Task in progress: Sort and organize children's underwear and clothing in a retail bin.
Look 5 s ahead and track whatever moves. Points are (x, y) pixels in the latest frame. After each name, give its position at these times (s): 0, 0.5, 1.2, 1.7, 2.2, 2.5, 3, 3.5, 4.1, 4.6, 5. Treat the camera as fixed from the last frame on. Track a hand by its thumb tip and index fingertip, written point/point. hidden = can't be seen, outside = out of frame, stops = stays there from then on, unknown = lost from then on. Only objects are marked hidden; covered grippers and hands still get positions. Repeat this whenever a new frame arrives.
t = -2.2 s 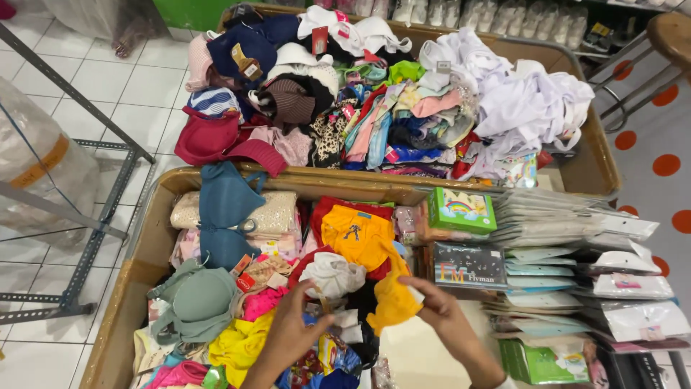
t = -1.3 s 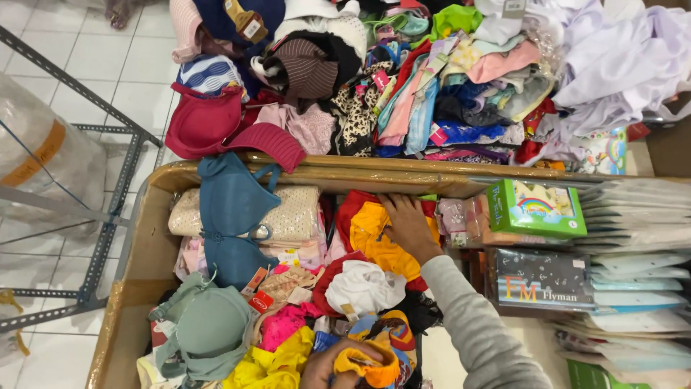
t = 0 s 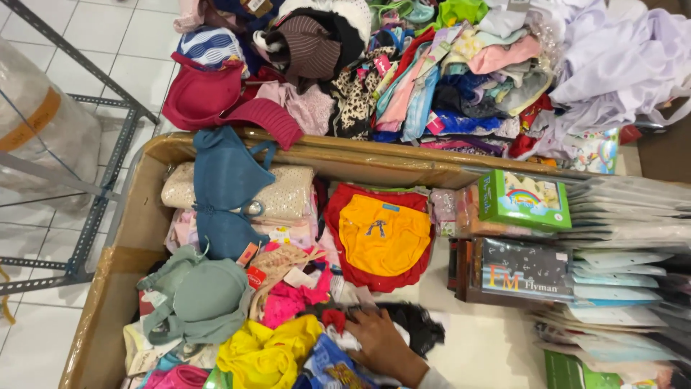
orange briefs with blue and red pattern: hidden (383, 353) (284, 275) (351, 269) (351, 299) (337, 308) (379, 228) (375, 246) (370, 267) (395, 279) (396, 276)
orange briefs with robot print: (383, 234) (383, 234) (381, 256) (376, 316) (365, 345) (361, 325) (390, 205) (376, 233) (380, 243) (384, 231) (385, 224)
red cartoon briefs: (334, 319) (353, 272) stops
white briefs: (348, 337) (381, 296) stops
right hand: (347, 357)/(342, 325) (398, 298)/(384, 277) (397, 279)/(392, 256) (391, 306)/(392, 291) (392, 379)/(392, 347) (401, 337)/(404, 319) (439, 241)/(454, 220) (381, 278)/(386, 195) (439, 263)/(432, 237) (423, 204)/(420, 191) (424, 194)/(427, 186)

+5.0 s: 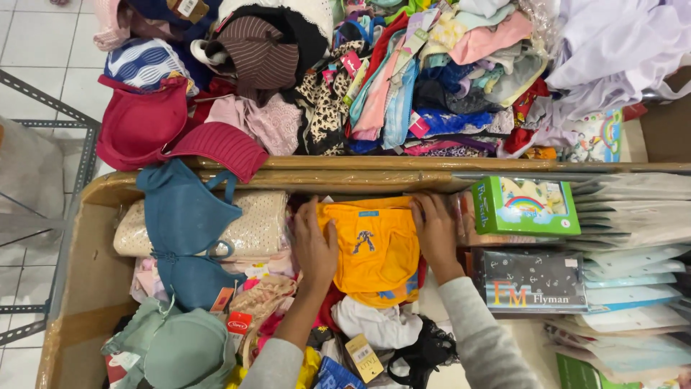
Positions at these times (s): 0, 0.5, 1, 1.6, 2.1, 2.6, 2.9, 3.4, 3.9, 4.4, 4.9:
red cartoon briefs: (338, 309) (338, 309) (338, 309) (344, 322) (349, 331) (365, 382) (382, 343) (368, 316) (363, 241) (365, 226) (366, 221)
left hand: (332, 220)/(315, 196) (329, 220)/(319, 214) (350, 229)/(341, 204) (332, 288)/(325, 277) (327, 335)/(327, 318) (357, 359)/(351, 341) (377, 347)/(363, 295) (340, 305)/(334, 285) (330, 222)/(318, 217) (327, 206)/(318, 197) (345, 229)/(331, 203)
right hand: (413, 204)/(416, 194) (412, 216)/(419, 212) (401, 212)/(405, 193) (381, 307)/(394, 305) (374, 343)/(379, 330) (392, 351)/(386, 339) (389, 335)/(399, 325) (408, 311)/(401, 286) (407, 219)/(413, 222) (404, 215)/(415, 202) (378, 226)/(388, 201)

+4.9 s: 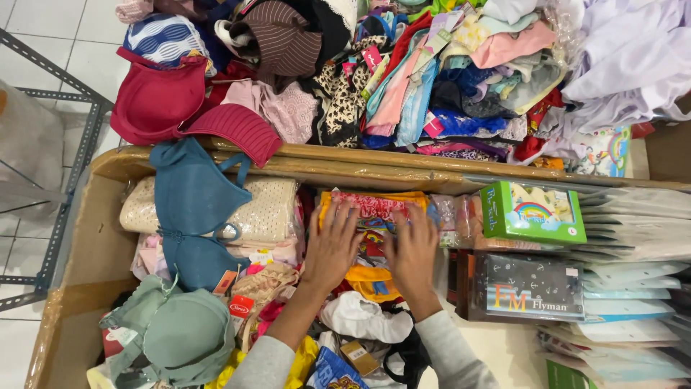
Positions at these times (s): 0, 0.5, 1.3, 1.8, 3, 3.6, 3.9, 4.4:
white briefs: (365, 318) (365, 318) (362, 348) (373, 298) (365, 301) (380, 257) (379, 243) (376, 242)
left hand: (357, 232)/(346, 204) (340, 287)/(337, 270) (348, 378)/(347, 330) (327, 317)/(336, 308) (348, 286)/(357, 292) (348, 232)/(341, 232) (350, 213)/(334, 206) (370, 248)/(362, 209)
right hand: (391, 231)/(403, 207) (376, 323)/(380, 306) (388, 363)/(390, 340) (429, 322)/(437, 297) (397, 313)/(395, 294) (414, 232)/(422, 220) (409, 219)/(425, 204) (380, 263)/(390, 233)

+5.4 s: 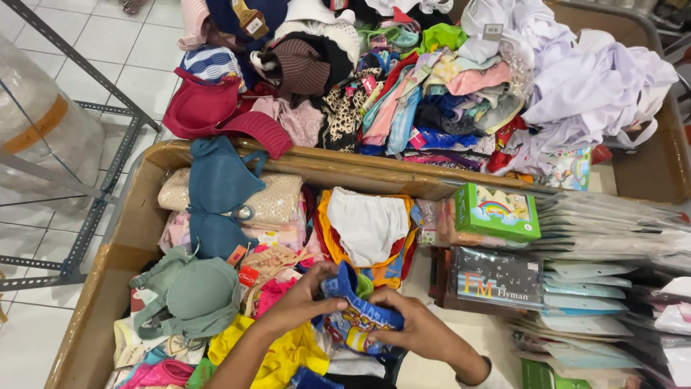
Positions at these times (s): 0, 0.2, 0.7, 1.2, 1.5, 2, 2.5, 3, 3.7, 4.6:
blue cartoon briefs bunched with green briefs: (358, 313) (362, 291) (374, 283) (370, 253) (373, 210) (369, 217) stops
blue cartoon briefs with navy back: (313, 380) (313, 380) hidden hidden hidden hidden outside outside outside (178, 318)
left hand: (343, 304)/(341, 273) (344, 294)/(337, 272) (359, 287)/(353, 271) (344, 236)/(338, 227) (353, 193)/(332, 174) (369, 231)/(365, 192) (304, 281)/(297, 253) (286, 359)/(297, 336) outside/(267, 385) (116, 374)/(116, 346)
right hand: (371, 340)/(370, 306) (381, 314)/(382, 289) (402, 295)/(401, 275) (415, 246)/(421, 228) (406, 198)/(416, 180) (370, 219)/(383, 191) outside/(318, 364) outside/(320, 365) outside (291, 314)/(304, 303)

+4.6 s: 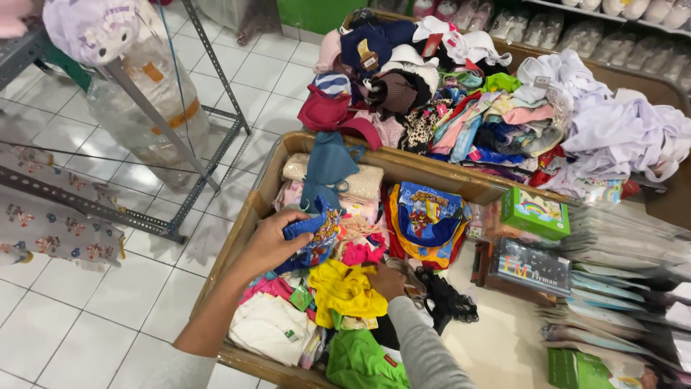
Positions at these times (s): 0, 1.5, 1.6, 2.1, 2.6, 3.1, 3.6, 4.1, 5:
blue cartoon briefs with navy back: (311, 238) (347, 297) (348, 285) (342, 249) (342, 249) (342, 249) (342, 249) (342, 249) (347, 271)
yellow briefs: (345, 292) (410, 263) (404, 261) (429, 260) (419, 234) (418, 236) (429, 225) (428, 236) (428, 236)
left hand: (309, 236)/(308, 224) (367, 265)/(377, 248) (359, 253)/(367, 241) (387, 238)/(400, 231) (412, 207)/(405, 200) (411, 193)/(418, 185) (412, 187)/(407, 174) (426, 212)/(427, 186) (345, 235)/(342, 224)
right hand: (366, 270)/(375, 266) (440, 234)/(444, 220) (443, 253)/(446, 240) (484, 262)/(484, 252) (491, 230)/(491, 226) (446, 245)/(447, 239) (473, 206)/(481, 201) (428, 210)/(439, 191) (372, 251)/(380, 242)

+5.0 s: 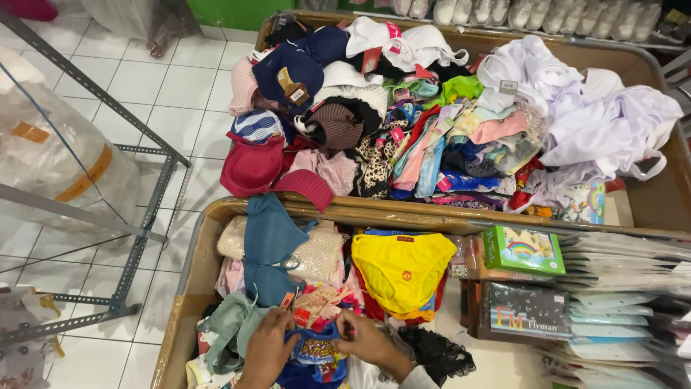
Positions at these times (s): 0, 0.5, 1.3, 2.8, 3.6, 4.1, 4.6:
blue cartoon briefs with navy back: (313, 358) (382, 301) (407, 254) stops
pink garment on cartoon card: hidden hidden hidden outside (332, 355) (271, 351) (266, 355)
left hand: (297, 334)/(290, 319) (351, 296)/(351, 285) (405, 257)/(405, 233) outside/(328, 371) (301, 375)/(303, 356) outside/(284, 367) outside/(325, 386)
right hand: (335, 344)/(343, 328) (410, 317)/(423, 306) (433, 246)/(443, 229) outside/(341, 384) (381, 382)/(382, 371) outside outside

